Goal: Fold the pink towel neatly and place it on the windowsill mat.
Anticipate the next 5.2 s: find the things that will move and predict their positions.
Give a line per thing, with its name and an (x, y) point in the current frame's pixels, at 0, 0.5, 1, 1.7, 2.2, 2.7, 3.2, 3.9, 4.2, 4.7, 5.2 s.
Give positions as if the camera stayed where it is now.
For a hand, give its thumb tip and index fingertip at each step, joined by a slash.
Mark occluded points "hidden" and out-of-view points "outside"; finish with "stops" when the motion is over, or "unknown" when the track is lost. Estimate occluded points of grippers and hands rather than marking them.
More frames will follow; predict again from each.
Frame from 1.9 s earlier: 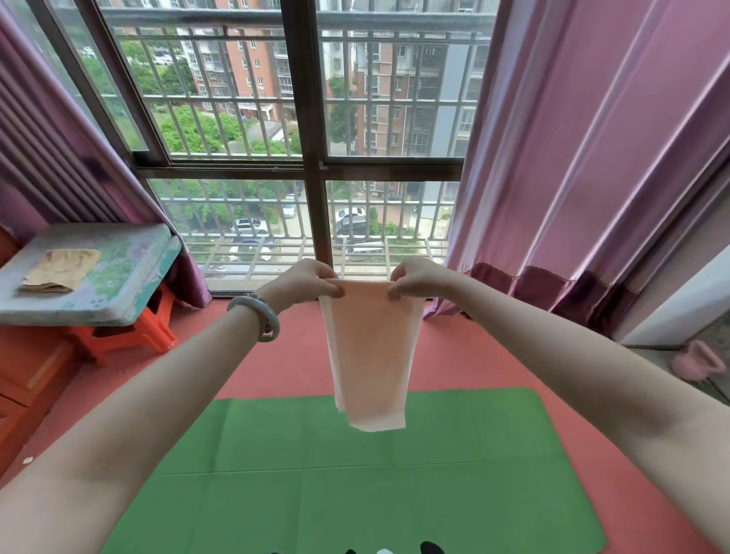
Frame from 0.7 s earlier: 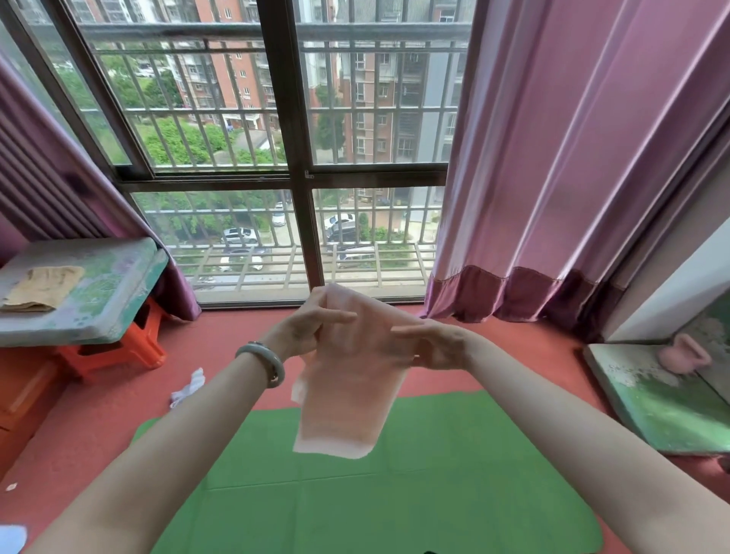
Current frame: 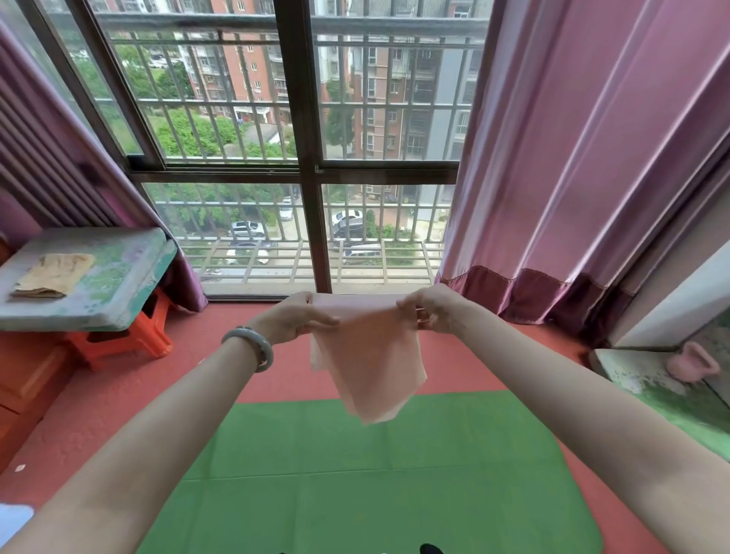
pink towel: (370, 352) (370, 354) (369, 352) (375, 352) (377, 341) (339, 324) (359, 345) (424, 350) (474, 370) (678, 499) outside
left hand: (341, 323)/(333, 310) (338, 333)/(334, 304) (336, 327)/(336, 310) (352, 322)/(342, 319) (331, 325)/(302, 338) (307, 332)/(363, 335) (350, 337)/(357, 332) (416, 327)/(405, 335) (466, 380)/(469, 356) (677, 504)/(691, 471) outside
right hand: (394, 310)/(399, 305) (398, 304)/(391, 290) (396, 309)/(387, 298) (401, 310)/(395, 305) (381, 284)/(391, 286) (351, 298)/(354, 300) (399, 329)/(400, 326) (429, 351)/(425, 329) (480, 370)/(485, 345) (704, 522)/(706, 496) outside

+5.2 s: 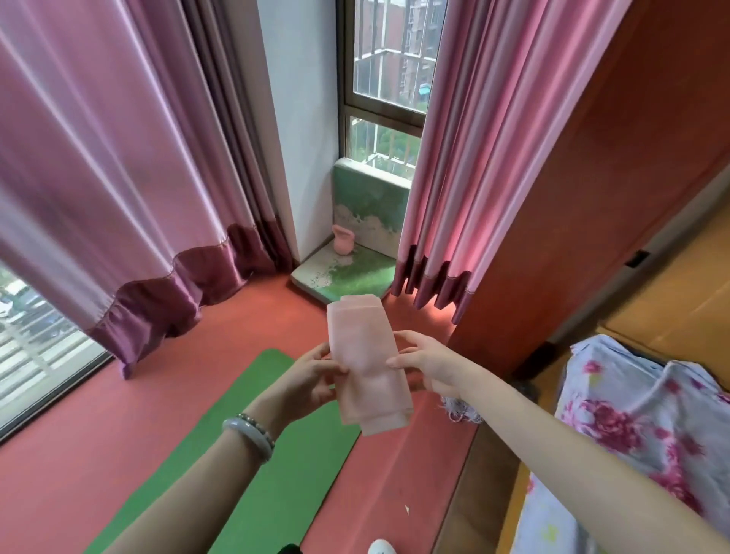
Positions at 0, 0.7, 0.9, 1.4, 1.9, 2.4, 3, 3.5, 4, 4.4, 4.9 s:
pink towel: (368, 363) (374, 208) (368, 187) (343, 145) (321, 129) (317, 151) (317, 226) (318, 254) (316, 235) stops
left hand: (350, 376)/(358, 345) (363, 229)/(363, 209) (358, 209)/(357, 194) (333, 169)/(336, 159) (312, 152)/(319, 147) (311, 165)/(316, 161) (311, 234)/(315, 233) (312, 258)/(315, 259) (316, 238)/(316, 238) (330, 174)/(335, 166) (339, 101)/(355, 96)
right hand: (385, 366)/(382, 338) (385, 223)/(379, 213) (378, 203)/(372, 193) (353, 159)/(347, 152) (332, 141)/(330, 136) (327, 168)/(329, 163) (324, 237)/(325, 235) (323, 262)/(325, 262) (328, 242)/(334, 241) (336, 176)/(348, 172) (352, 125)/(372, 111)

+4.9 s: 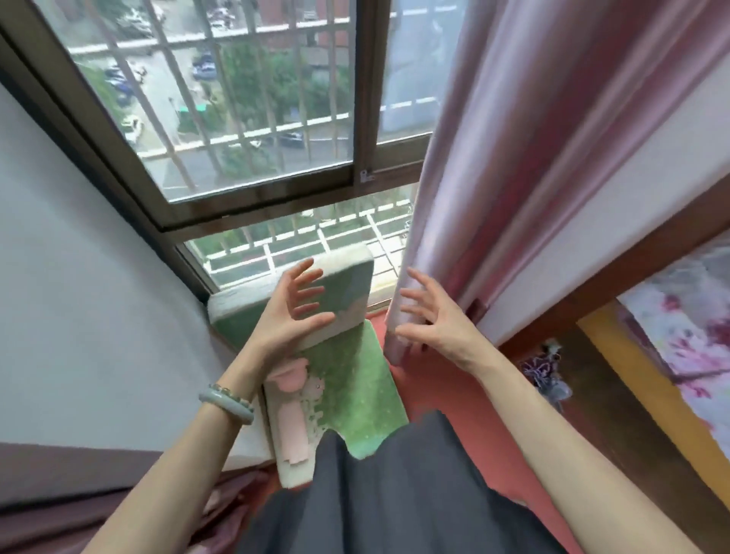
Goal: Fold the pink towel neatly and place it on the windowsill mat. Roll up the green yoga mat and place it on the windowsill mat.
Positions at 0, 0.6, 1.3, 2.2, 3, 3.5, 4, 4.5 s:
left hand: (337, 317)/(318, 262) (610, 411)/(626, 321) outside outside unknown
right hand: (395, 331)/(405, 272) (685, 487)/outside outside outside unknown

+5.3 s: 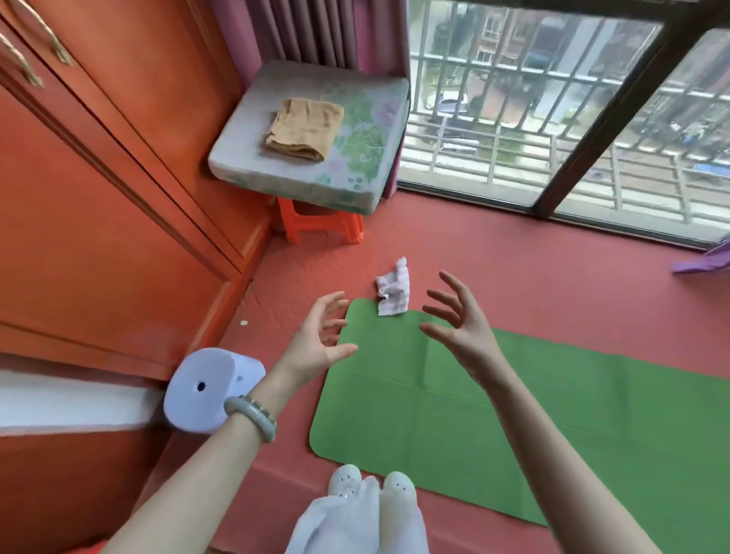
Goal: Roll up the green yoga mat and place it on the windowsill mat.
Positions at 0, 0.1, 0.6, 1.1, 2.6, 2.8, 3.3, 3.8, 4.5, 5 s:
green yoga mat with blue underside: (547, 428) (547, 428) (547, 428) (547, 428) (547, 428) (425, 388) (426, 389) (435, 401) (525, 411) (525, 411)
left hand: (356, 347)/(345, 296) (363, 339)/(355, 298) (375, 328)/(371, 311) (387, 327)/(389, 316) (347, 348)/(335, 333) (342, 353)/(337, 348) (357, 350)/(357, 351) (363, 348)/(356, 347) (310, 348)/(314, 337) (258, 300)/(263, 253)
right hand: (424, 326)/(438, 274) (415, 319)/(431, 278) (408, 316)/(416, 297) (414, 325)/(418, 309) (412, 349)/(406, 338) (410, 349)/(405, 339) (357, 361)/(362, 353) (356, 365)/(360, 362) (423, 367)/(422, 356) (356, 315)/(387, 295)

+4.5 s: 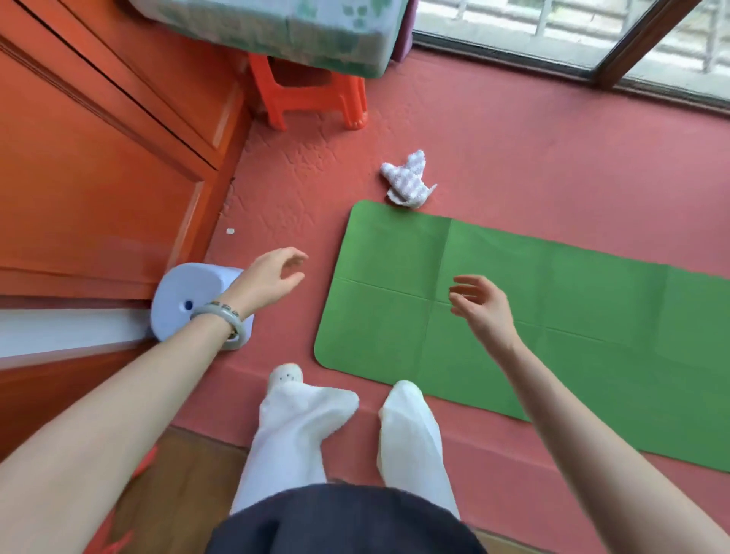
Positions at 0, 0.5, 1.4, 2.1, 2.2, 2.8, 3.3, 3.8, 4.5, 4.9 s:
green yoga mat with blue underside: (536, 331) (536, 331) (536, 331) (536, 331) (536, 331) (536, 331) (536, 331) (536, 331) (536, 331) (406, 298)
left hand: (301, 274)/(307, 258) (203, 215)/(201, 131) (332, 65)/outside outside outside (346, 98)/(443, 70) (348, 190)/(396, 191) (360, 222)/(390, 225) (351, 242)/(374, 250) (340, 240)/(358, 256)
right hand: (452, 298)/(451, 283) (364, 240)/(416, 204) (450, 261)/(571, 267) (379, 122)/(473, 178) (371, 112)/(466, 171) (347, 225)/(424, 275) (333, 303)/(372, 325) (350, 323)/(373, 336) (342, 312)/(359, 313) (326, 304)/(348, 300)

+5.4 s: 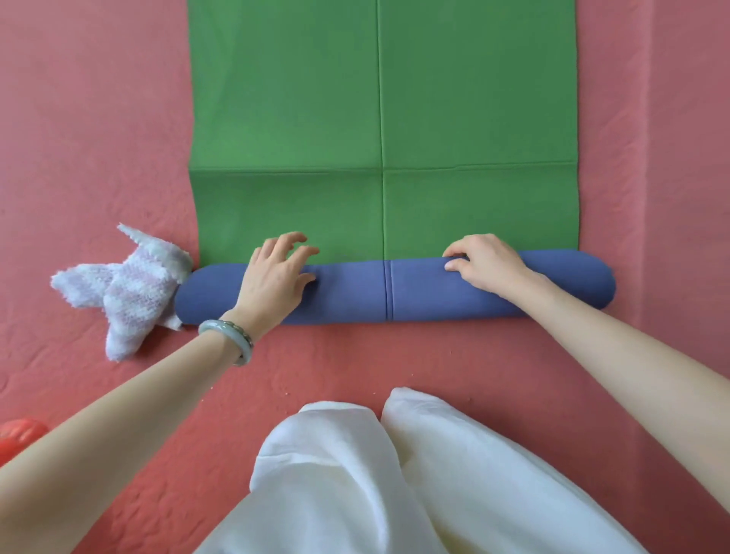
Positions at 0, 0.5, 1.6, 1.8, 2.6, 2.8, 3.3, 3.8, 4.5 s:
green yoga mat with blue underside: (386, 183) (385, 168) (375, 121) (372, 107) (377, 72) (379, 58) (381, 33) (386, 16) (391, 18)
left hand: (303, 272)/(309, 258) (327, 311)/(344, 285) (315, 278)/(337, 234) (320, 265)/(341, 228) (335, 225)/(329, 158) (339, 192)/(337, 146) (321, 197)/(318, 121) (313, 130)/(331, 72) (288, 106)/(320, 54)
right hand: (448, 260)/(445, 255) (435, 262)/(439, 247) (417, 231)/(430, 203) (434, 281)/(428, 218) (433, 155)/(428, 131) (412, 191)/(418, 146) (405, 148)/(402, 95) (412, 161)/(406, 73) (415, 134)/(417, 46)

